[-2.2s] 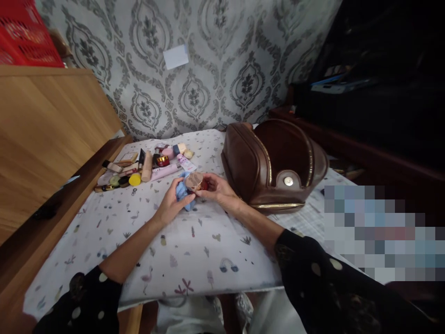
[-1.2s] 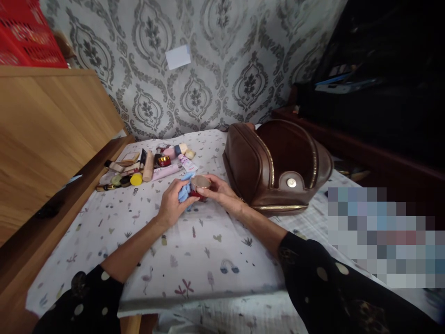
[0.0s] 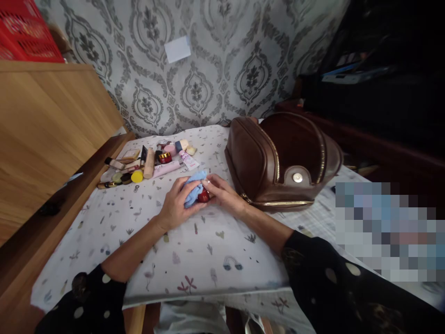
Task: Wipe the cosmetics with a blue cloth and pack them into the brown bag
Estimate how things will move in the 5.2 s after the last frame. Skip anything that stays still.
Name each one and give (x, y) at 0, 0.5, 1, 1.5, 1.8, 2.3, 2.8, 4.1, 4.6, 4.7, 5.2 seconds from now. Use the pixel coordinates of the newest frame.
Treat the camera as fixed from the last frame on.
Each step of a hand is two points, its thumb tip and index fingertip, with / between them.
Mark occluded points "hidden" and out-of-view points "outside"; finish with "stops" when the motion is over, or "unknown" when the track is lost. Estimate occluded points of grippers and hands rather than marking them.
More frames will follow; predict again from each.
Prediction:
blue cloth: (195, 186) (189, 185) (190, 187) (186, 194) (186, 190) (188, 186) (184, 192) (187, 192) (187, 190) (187, 190) (185, 186)
faceted red jar with rose-gold lid: (204, 194) (203, 192) (202, 189) (197, 191) (198, 191) (199, 190) (197, 189) (198, 198) (199, 195) (196, 195) (193, 191)
left hand: (205, 202)/(201, 182) (196, 191)/(197, 178) (200, 196)/(198, 178) (193, 189)/(196, 180) (192, 188)/(194, 180) (193, 191)/(196, 180) (181, 191)/(187, 184) (193, 200)/(192, 184) (189, 196)/(191, 184) (185, 193)/(192, 183) (183, 188)/(188, 183)
right hand: (201, 180)/(203, 181) (201, 178)/(199, 181) (202, 173)/(201, 185) (197, 182)/(199, 186) (196, 180)/(199, 188) (199, 185)/(200, 174) (198, 188)/(197, 176) stops

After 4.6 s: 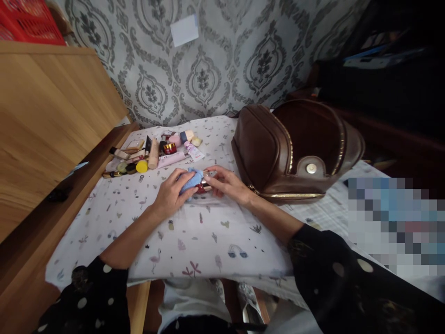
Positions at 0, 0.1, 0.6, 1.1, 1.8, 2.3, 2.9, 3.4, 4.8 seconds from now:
faceted red jar with rose-gold lid: (204, 186) (202, 185) (199, 182) (202, 177) (201, 187) (199, 184) (200, 175) (202, 178) (207, 172)
left hand: (195, 186)/(197, 174) (191, 182)/(198, 173) (189, 177)/(194, 173) (191, 182)/(197, 177) (189, 182)/(195, 177) (188, 182)/(194, 176) (192, 190)/(201, 187) (190, 182)/(196, 176) (192, 188)/(200, 186)
right hand: (201, 177)/(201, 174) (201, 177)/(202, 173) (202, 180)/(201, 168) (202, 181)/(203, 169) (203, 176)/(204, 179) (202, 182)/(201, 171) (203, 178)/(204, 172) (202, 182)/(205, 169) (209, 165)/(209, 173)

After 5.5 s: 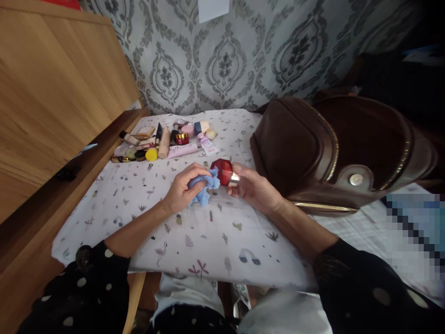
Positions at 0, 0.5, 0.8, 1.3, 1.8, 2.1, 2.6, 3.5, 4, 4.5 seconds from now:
blue cloth: (205, 186) (198, 179) (200, 190) (201, 190) (203, 173) (208, 174) (204, 177) (209, 196) (210, 197) (209, 201)
faceted red jar with rose-gold lid: (224, 173) (220, 176) (220, 171) (221, 169) (214, 182) (218, 183) (223, 170) (218, 174) stops
left hand: (207, 180)/(212, 180) (201, 170)/(200, 174) (205, 169)/(201, 181) (207, 171)/(201, 181) (203, 172)/(210, 166) (204, 179)/(218, 178) (197, 178)/(206, 188) (208, 175)/(211, 177) (210, 180)/(212, 180) (214, 183)/(213, 187)
right hand: (229, 168)/(222, 172) (229, 171)/(217, 171) (230, 169)/(221, 165) (230, 166)/(221, 165) (221, 175)/(213, 176) (223, 172)/(215, 175) (231, 164)/(226, 173) (229, 166)/(217, 171) (224, 173)/(221, 161) (218, 181)/(223, 160)

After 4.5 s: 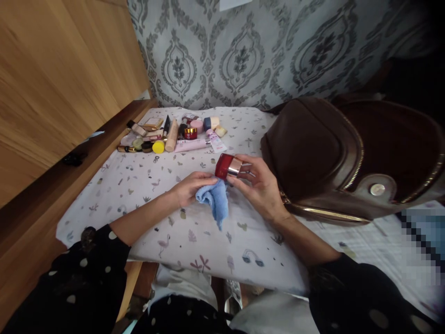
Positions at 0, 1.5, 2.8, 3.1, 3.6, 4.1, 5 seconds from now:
blue cloth: (216, 198) (224, 178) (212, 176) (210, 180) stops
faceted red jar with rose-gold lid: (229, 168) (238, 183) (229, 180) (224, 181) (224, 181) (223, 180) (227, 180)
left hand: (223, 180)/(220, 184) (218, 186)/(231, 182) (222, 185)/(224, 165) (225, 185)/(220, 167) stops
right hand: (228, 178)/(234, 157) (221, 187)/(222, 171) (219, 190)/(222, 170) (216, 191)/(220, 170) (217, 191)/(221, 169) (217, 191)/(220, 168) (220, 189)/(224, 169)

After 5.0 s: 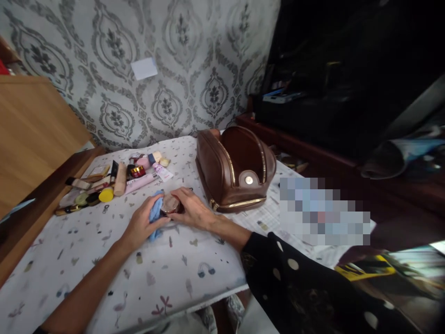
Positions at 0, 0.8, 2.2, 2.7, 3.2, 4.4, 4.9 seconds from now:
blue cloth: (156, 212) (151, 211) hidden hidden hidden (177, 196) (158, 210)
faceted red jar with rose-gold lid: (172, 206) (174, 204) (174, 242) (189, 129) hidden (193, 157) hidden
brown leather bag: (235, 170) (235, 170) (215, 172) (208, 174) (207, 176) (211, 175) (210, 174)
left hand: (167, 215)/(163, 196) (164, 186)/(159, 196) (174, 168)/(182, 162) (171, 165)/(180, 159) (176, 169)/(181, 158) (178, 173)/(187, 150) (156, 190)/(160, 178)
right hand: (167, 216)/(166, 197) (166, 215)/(171, 197) (171, 265)/(170, 229) (185, 131)/(194, 134) (189, 161)/(195, 156) (261, 165)/(263, 162) (249, 159)/(248, 158)

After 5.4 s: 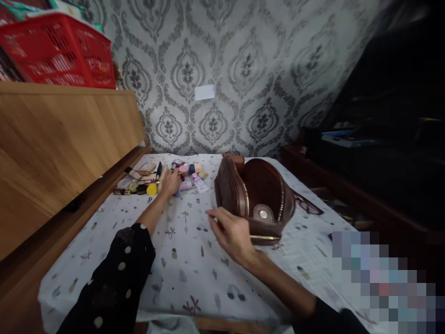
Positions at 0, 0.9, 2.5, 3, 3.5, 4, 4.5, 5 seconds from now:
blue cloth: (177, 193) (179, 190) (188, 204) (188, 204) (187, 204) (187, 204) (187, 205) (185, 215)
round red jar with yellow-gold lid: (180, 176) (182, 175) (196, 198) (194, 198) (193, 199) (192, 199) (195, 203) (196, 206)
left hand: (179, 176)/(179, 170) (184, 177)/(181, 174) (196, 203)/(196, 192) (194, 204)/(196, 191) (194, 204)/(193, 191) (192, 205)/(193, 191) (197, 206)/(195, 197) (190, 196)/(190, 199)
right hand: (211, 216)/(205, 216) (196, 215)/(190, 214) unknown

